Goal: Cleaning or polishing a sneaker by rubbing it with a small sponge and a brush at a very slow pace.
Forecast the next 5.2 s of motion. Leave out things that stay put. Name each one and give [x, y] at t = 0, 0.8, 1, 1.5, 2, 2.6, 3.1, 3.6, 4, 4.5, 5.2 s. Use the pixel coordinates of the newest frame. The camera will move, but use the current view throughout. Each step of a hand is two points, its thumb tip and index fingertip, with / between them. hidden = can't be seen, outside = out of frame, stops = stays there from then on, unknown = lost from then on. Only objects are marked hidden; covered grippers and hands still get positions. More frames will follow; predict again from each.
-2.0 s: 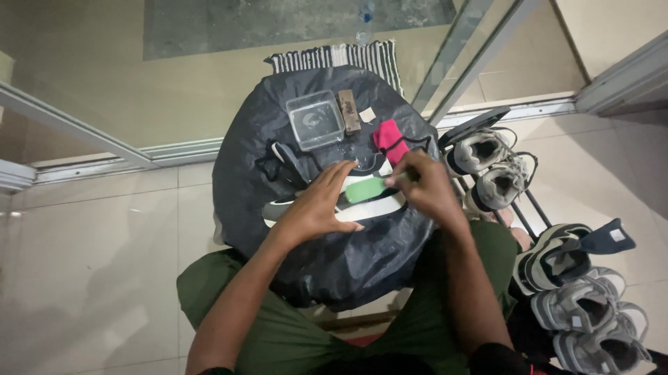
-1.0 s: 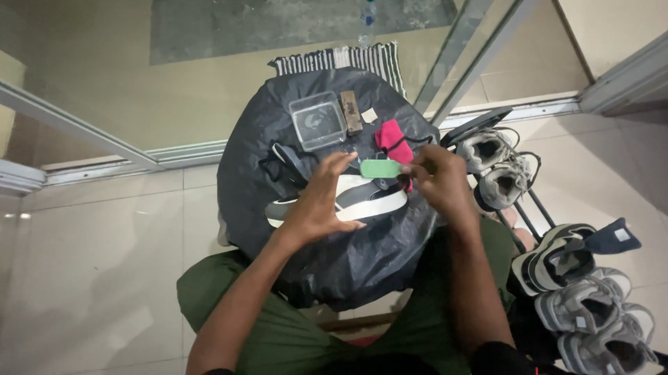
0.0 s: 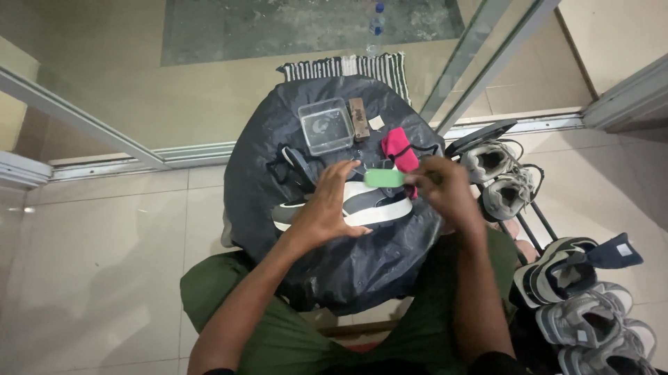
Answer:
green scrub brush: [386, 178] [387, 190] [374, 197] [386, 191] [384, 197] [371, 201] [371, 198] [380, 192] [390, 184] [390, 186] [410, 177]
right hand: [406, 182]/[411, 180] [408, 189]/[409, 183] [394, 194]/[397, 187] [406, 189]/[406, 183] [404, 191]/[406, 185] [391, 196]/[391, 187] [391, 194]/[392, 185] [399, 190]/[397, 183] [403, 184]/[409, 175] [411, 182]/[409, 173] [427, 177]/[431, 173]

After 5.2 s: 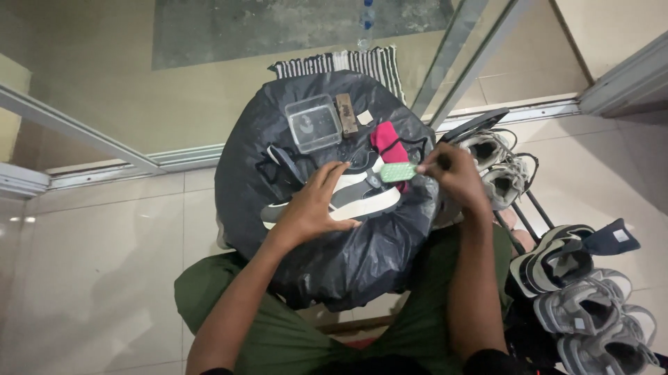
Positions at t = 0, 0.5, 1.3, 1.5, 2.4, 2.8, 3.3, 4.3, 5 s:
green scrub brush: [399, 172] [390, 179] [421, 194] [395, 206] [337, 218] [332, 232] [349, 211] [348, 216] [370, 229]
white, grey and black sneaker: [333, 201] [335, 203] [363, 224] [363, 233] [307, 235] [312, 227] [293, 209] [287, 211] [291, 225]
left hand: [355, 226]/[348, 163] [352, 193]/[356, 168] [371, 188]/[353, 214] [357, 189]/[358, 217] [312, 184]/[314, 204] [313, 180]/[314, 199] [287, 162]/[293, 183] [274, 159]/[280, 183] [290, 171]/[292, 195]
right hand: [416, 171]/[420, 167] [407, 175]/[408, 170] [429, 186]/[429, 179] [413, 202]/[412, 188] [359, 215]/[359, 207] [357, 235]/[361, 229] [368, 217]/[370, 214] [354, 232]/[358, 227] [373, 244]/[375, 243]

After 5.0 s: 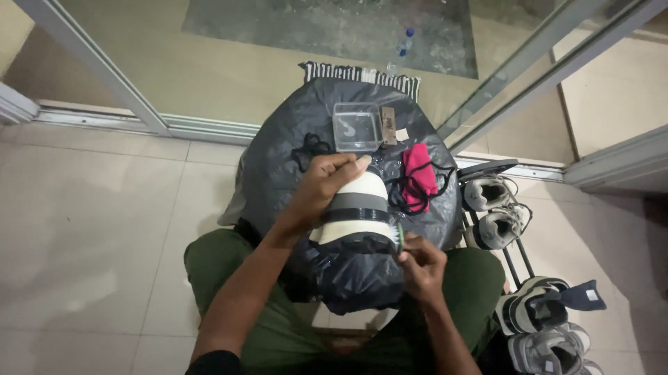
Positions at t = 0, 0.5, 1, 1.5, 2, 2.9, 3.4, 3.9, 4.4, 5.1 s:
green scrub brush: [399, 237] [362, 249] [376, 251] [405, 232] [416, 203] [398, 213] [376, 211] [374, 200] [396, 201] [392, 226]
white, grey and black sneaker: [355, 213] [369, 227] [374, 229] [372, 223] [373, 238] [364, 237] [356, 226] [335, 211] [349, 214] [373, 242]
left hand: [369, 162]/[363, 185] [399, 184]/[385, 209] [405, 186]/[390, 211] [384, 171]/[396, 161] [388, 185]/[405, 186] [369, 181]/[381, 192] [360, 173]/[370, 181] [340, 159]/[350, 167] [353, 164]/[365, 170] [389, 187]/[405, 197]
right hand: [401, 251]/[399, 251] [398, 249]/[391, 254] [428, 241]/[413, 255] [460, 223]/[433, 234] [444, 202]/[447, 210] [431, 219]/[429, 221] [400, 218]/[394, 216] [382, 217]/[387, 210] [414, 206]/[397, 191] [435, 224]/[421, 225]

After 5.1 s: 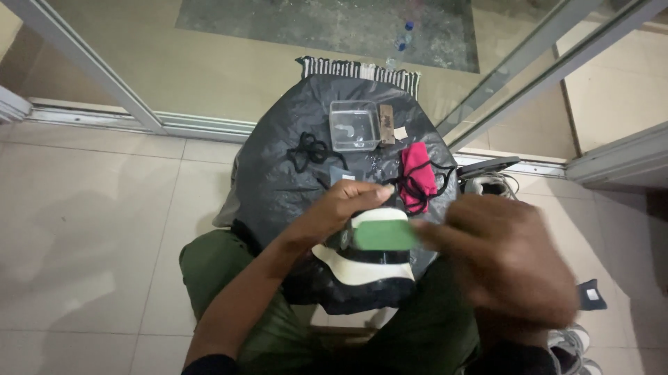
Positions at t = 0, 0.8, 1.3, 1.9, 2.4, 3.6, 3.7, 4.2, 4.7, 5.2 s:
green scrub brush: [387, 235] [375, 212] [382, 203] [360, 205] [368, 198] [373, 199] [372, 194] [366, 214] [372, 207] [397, 123]
white, grey and black sneaker: [368, 249] [354, 229] [345, 210] [329, 205] [341, 201] [355, 193] [348, 185] [341, 183] [340, 184] [342, 190]
left hand: [385, 192]/[401, 202] [372, 184]/[364, 199] [335, 161]/[347, 177] [338, 170]/[329, 148] [354, 165]/[338, 176] [367, 231]/[364, 143] [358, 218]/[359, 139] [350, 211]/[353, 137] [348, 210]/[350, 137] [354, 222]/[358, 142]
right hand: [432, 233]/[417, 234] [388, 219]/[390, 226] [389, 215]/[389, 213] [367, 216]/[371, 211] [374, 210]/[377, 202] [378, 213]/[381, 208] [376, 209]/[382, 201] [377, 214]/[372, 218] [386, 204]/[384, 210] [409, 151]/[416, 149]

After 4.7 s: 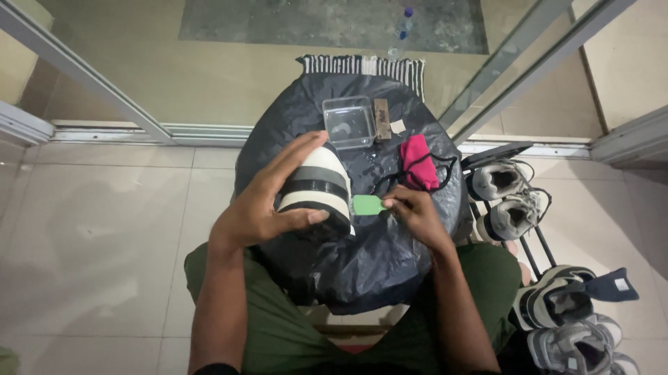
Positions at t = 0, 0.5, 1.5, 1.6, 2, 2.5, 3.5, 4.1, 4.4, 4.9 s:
green scrub brush: [368, 205] [388, 117] [349, 123] [349, 117] [356, 117] [384, 110] [382, 213] [378, 214] [378, 208] [380, 216]
white, grey and black sneaker: [316, 187] [319, 193] [319, 188] [318, 188] [321, 188] [330, 182] [332, 190] stops
left hand: [324, 215]/[325, 139] [331, 226]/[334, 143] [329, 224]/[343, 144] [328, 224]/[342, 144] [328, 225]/[342, 143] [343, 217]/[340, 136] [345, 229]/[349, 143] [342, 232]/[352, 147] [345, 229]/[351, 144] [348, 231]/[352, 145]
right hand: [383, 201]/[382, 208] [402, 145]/[410, 143] [385, 138]/[369, 129] [382, 132]/[368, 122] [381, 133]/[375, 123] [407, 129]/[406, 136] [396, 201]/[398, 193] [387, 198]/[395, 194] [390, 196]/[392, 190] [395, 204]/[389, 195]

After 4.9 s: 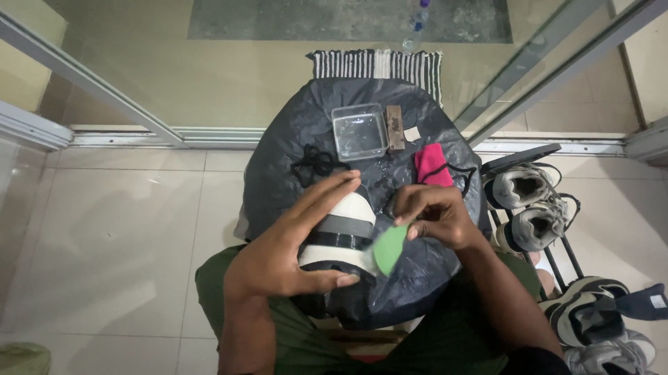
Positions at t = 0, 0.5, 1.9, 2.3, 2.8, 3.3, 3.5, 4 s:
green scrub brush: [390, 248] [375, 239] [377, 210] [375, 218] [373, 225] [377, 207] [382, 195] [371, 221]
left hand: [353, 281]/[359, 181] [357, 277]/[357, 180] [358, 283]/[359, 184] [356, 283]/[355, 182] [356, 293]/[354, 183] [351, 279]/[342, 175] stops
right hand: [406, 236]/[400, 225] [405, 245]/[394, 222] [415, 227]/[399, 216] [412, 233]/[396, 218] [416, 235]/[392, 224] [414, 227]/[398, 213] [409, 210]/[401, 199] [403, 230]/[389, 220]

